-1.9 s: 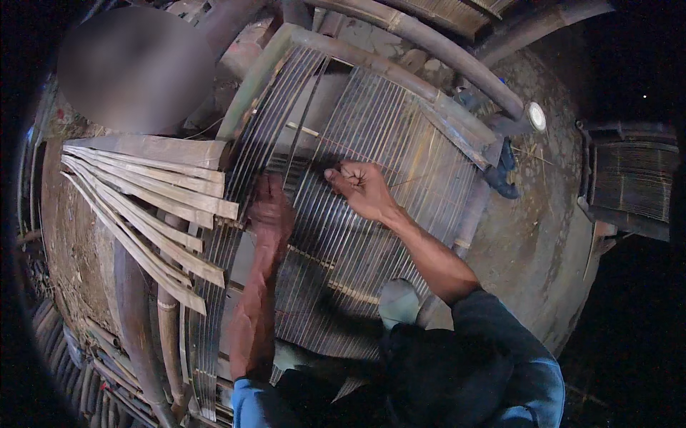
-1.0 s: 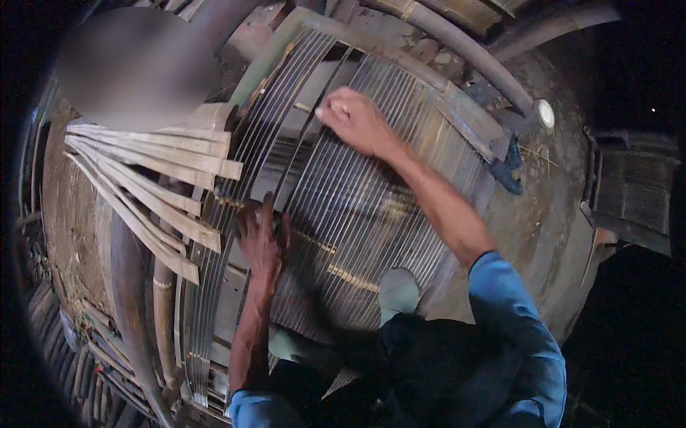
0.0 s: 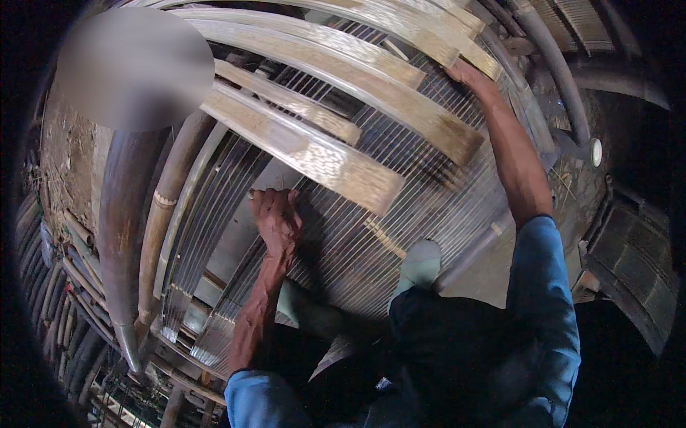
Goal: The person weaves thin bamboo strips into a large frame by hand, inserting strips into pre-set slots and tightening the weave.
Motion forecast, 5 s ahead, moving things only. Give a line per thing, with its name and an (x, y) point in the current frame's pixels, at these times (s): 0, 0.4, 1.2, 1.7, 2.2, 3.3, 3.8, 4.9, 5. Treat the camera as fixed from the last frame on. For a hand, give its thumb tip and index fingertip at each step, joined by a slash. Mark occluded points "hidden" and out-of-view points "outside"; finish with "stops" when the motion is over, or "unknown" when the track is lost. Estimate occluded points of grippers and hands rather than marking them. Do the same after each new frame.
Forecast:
thin dark bamboo strip: (292, 190) (305, 173) (313, 145) (353, 125) (350, 130) (365, 133) (365, 133) (365, 133) (242, 268)
thin orange string: (454, 88) (454, 88) (454, 88) (435, 74) (475, 81) (418, 69) (417, 88) (434, 102) (434, 102)
left hand: (289, 199)/(289, 196) (327, 192)/(297, 163) (308, 127)/(298, 129) (378, 65)/(382, 70) (372, 76)/(362, 79) (381, 77)/(383, 89) (410, 87)/(405, 80) (212, 298)/(206, 295) (203, 338)/(199, 340)
right hand: (427, 38)/(432, 40) (421, 66)/(417, 71) (400, 54)/(417, 62) (395, 59)/(395, 55) (570, 129)/(561, 140) (442, 67)/(431, 86) (420, 105)/(427, 128) (328, 206)/(333, 190) (292, 233)/(302, 214)

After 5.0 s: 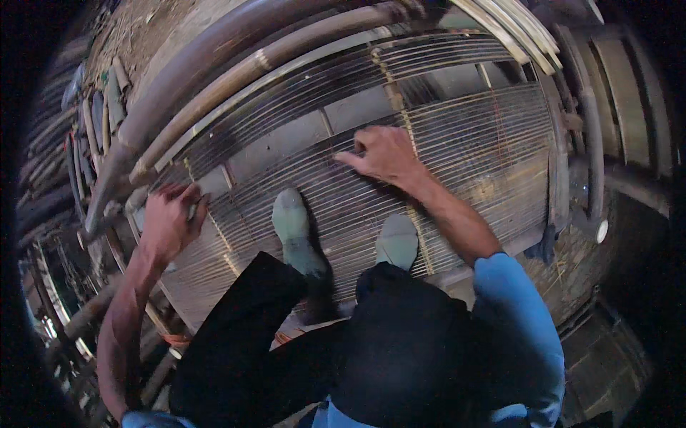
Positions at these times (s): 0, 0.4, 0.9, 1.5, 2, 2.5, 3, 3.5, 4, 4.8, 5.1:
thin dark bamboo strip: (284, 160) (264, 162) (264, 162) (264, 162) (264, 162) (264, 162) (264, 162) (264, 162) (264, 162) (273, 165) (284, 162)
thin orange string: hidden (337, 161) (259, 140) (354, 131) (345, 160) (372, 214) (341, 158) (343, 162) (321, 155) (262, 225) (262, 225)
thin orange string: hidden hidden hidden hidden hidden hidden (232, 207) (242, 207) (239, 206) (253, 213) (253, 213)
left hand: (201, 200)/(195, 200) (275, 235)/(269, 231) (262, 163)/(272, 170) (325, 148)/(323, 140) (314, 138)/(313, 126) (355, 171)/(360, 154) (236, 220)/(256, 238) (238, 238)/(255, 255) (239, 231)/(239, 255) (228, 205)/(219, 197) (235, 201)/(231, 196)
right hand: (345, 158)/(361, 149) (341, 161)/(349, 162) (304, 127)/(302, 118) (366, 122)/(361, 113) (356, 117)/(361, 112) (488, 400)/(484, 386) (335, 119)/(344, 115) (349, 135)/(359, 129) (302, 205)/(325, 197) (264, 170)/(281, 166) (269, 173)/(284, 166)

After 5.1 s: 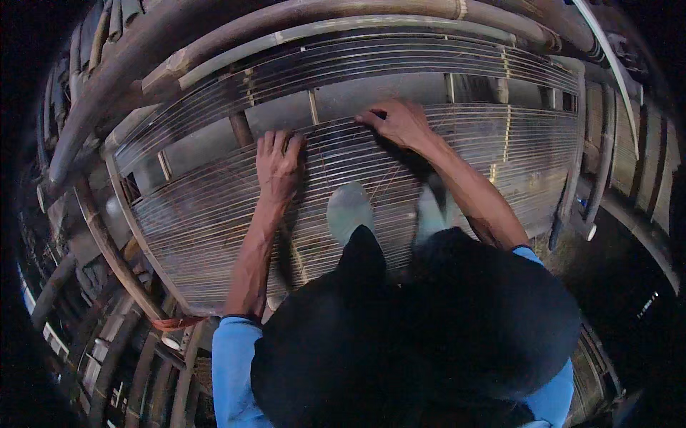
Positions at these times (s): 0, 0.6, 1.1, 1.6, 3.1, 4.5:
thin orange string: (319, 160) (319, 160) (319, 160) (314, 149) (254, 216) hidden
left hand: (302, 145)/(298, 137) (114, 295)/(127, 280) (200, 145)/(205, 123) (303, 118)/(295, 110) (181, 305)/(173, 285) (140, 206)/(134, 204)
right hand: (359, 118)/(368, 115) (350, 114)/(363, 114) (331, 110)/(330, 97) (321, 114)/(325, 112) (323, 106)/(321, 101) (290, 176)/(287, 148)

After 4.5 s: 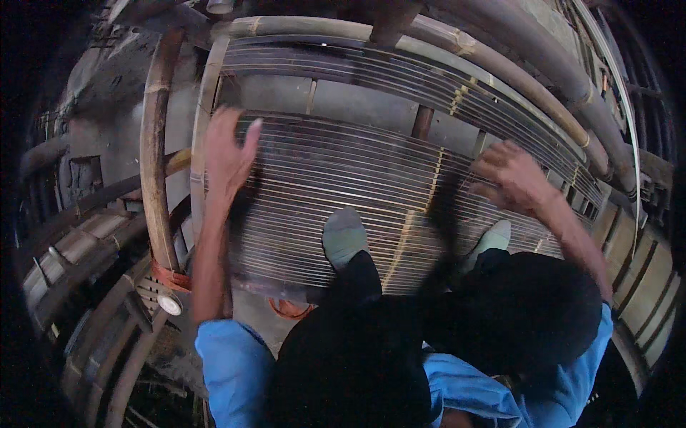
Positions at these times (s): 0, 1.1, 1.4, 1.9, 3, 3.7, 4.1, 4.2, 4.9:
thin orange string: (295, 144) (229, 160) (250, 126) (305, 119) (302, 133) (272, 186) (291, 146) (296, 142) (262, 141)
left hand: (254, 119)/(240, 112) (154, 193)/(161, 192) (133, 132)/(135, 110) (297, 106)/(300, 96) (298, 149)/(288, 108) (239, 258)/(228, 254) (289, 154)/(278, 148) (287, 151)/(280, 148) (203, 139)/(211, 162)
right hand: (476, 192)/(477, 169) (365, 126)/(374, 124) (330, 108)/(333, 99) (318, 108)/(322, 109) (314, 131)/(315, 131) (340, 121)/(347, 124) (333, 129)/(352, 130) (335, 126)/(347, 129) (337, 124)/(345, 124)

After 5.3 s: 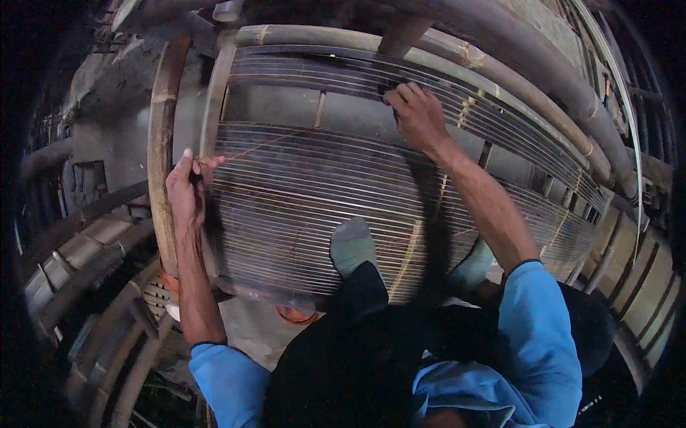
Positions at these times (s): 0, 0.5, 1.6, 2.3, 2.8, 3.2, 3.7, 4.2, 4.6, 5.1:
thin dark bamboo strip: (519, 158) (514, 174) (516, 169) (516, 174) (516, 175) (517, 172) (515, 176) stops
thin orange string: (263, 146) (234, 144) (318, 107) (286, 168) (304, 154) (304, 154) (308, 144) (300, 158) (296, 162) (297, 153)
left hand: (187, 150)/(195, 170) (135, 160)/(146, 173) (300, 104)/(304, 79) (241, 292)/(235, 295) (277, 129)/(268, 107) (286, 125)/(271, 114) (297, 146)/(290, 143) (290, 175)/(279, 171) (288, 179)/(280, 178) (216, 182)/(231, 196)
right hand: (400, 112)/(388, 98) (383, 138)/(384, 132) (334, 109)/(335, 109) (377, 137)/(384, 129) (385, 140)/(390, 136) (385, 135)/(400, 144) (351, 131)/(356, 134) stops

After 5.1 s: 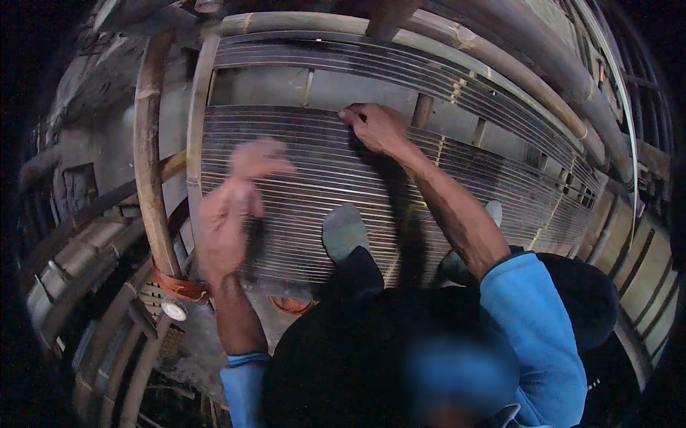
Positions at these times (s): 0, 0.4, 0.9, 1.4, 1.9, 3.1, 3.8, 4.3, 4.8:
thin orange string: hidden hidden (467, 159) (485, 148) (425, 125) (467, 169) (456, 187) (422, 207) (384, 202)
thin orange string: (284, 139) (251, 136) hidden hidden hidden hidden hidden hidden hidden
left hand: (201, 174)/(217, 187) (184, 140)/(191, 155) (396, 113)/(389, 92) (466, 145)/(458, 150) (286, 4)/outside (437, 218)/(430, 213) (377, 254)/(357, 275) (355, 266)/(328, 294) (317, 218)/(301, 252)
right hand: (343, 115)/(349, 116) (420, 110)/(420, 106) (453, 163)/(461, 176) (497, 159)/(488, 150) (479, 167)/(470, 157) (450, 212)/(453, 207) (481, 131)/(477, 127) (462, 172)/(468, 158) (426, 223)/(436, 209)

